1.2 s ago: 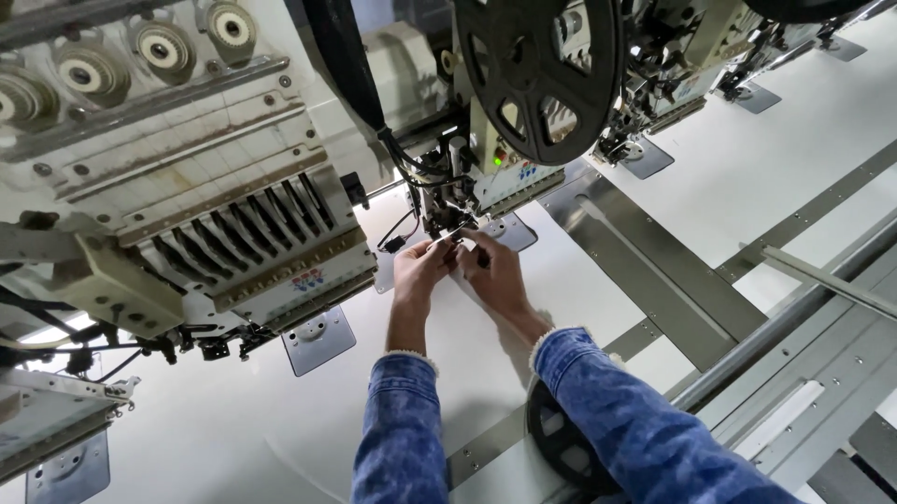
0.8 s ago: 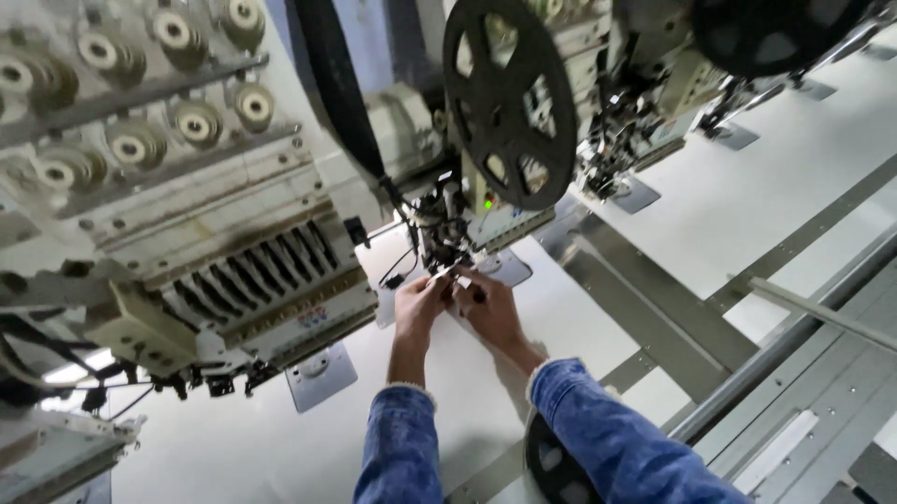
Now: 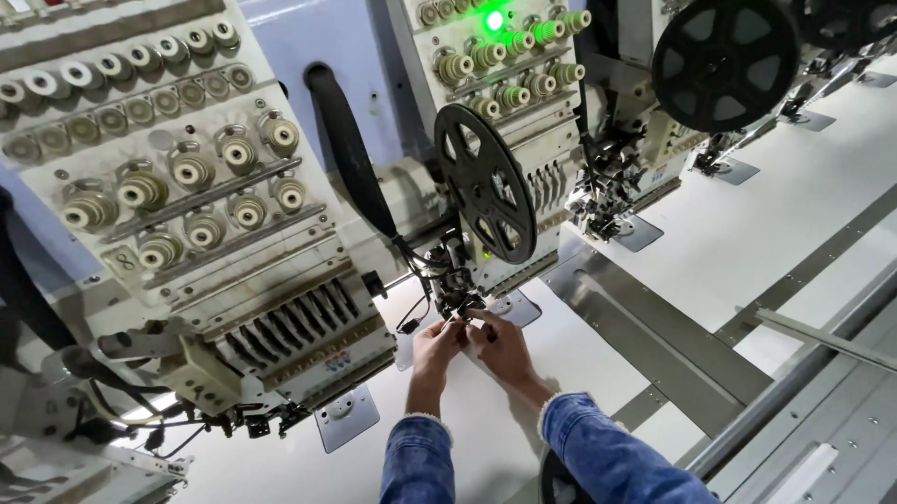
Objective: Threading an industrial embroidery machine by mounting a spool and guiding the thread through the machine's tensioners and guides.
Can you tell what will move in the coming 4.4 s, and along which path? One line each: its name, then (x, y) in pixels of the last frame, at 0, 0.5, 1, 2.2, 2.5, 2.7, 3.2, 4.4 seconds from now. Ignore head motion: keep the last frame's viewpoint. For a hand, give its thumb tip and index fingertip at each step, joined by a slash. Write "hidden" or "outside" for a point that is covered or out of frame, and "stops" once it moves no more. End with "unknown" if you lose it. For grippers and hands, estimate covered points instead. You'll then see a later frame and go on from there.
right hand: (470, 326)/(468, 313) (468, 325)/(473, 322) (465, 325)/(473, 321) (469, 321)/(474, 308) (471, 321)/(476, 307) (469, 324)/(469, 311) (473, 324)/(468, 310) (476, 308)/(481, 316)

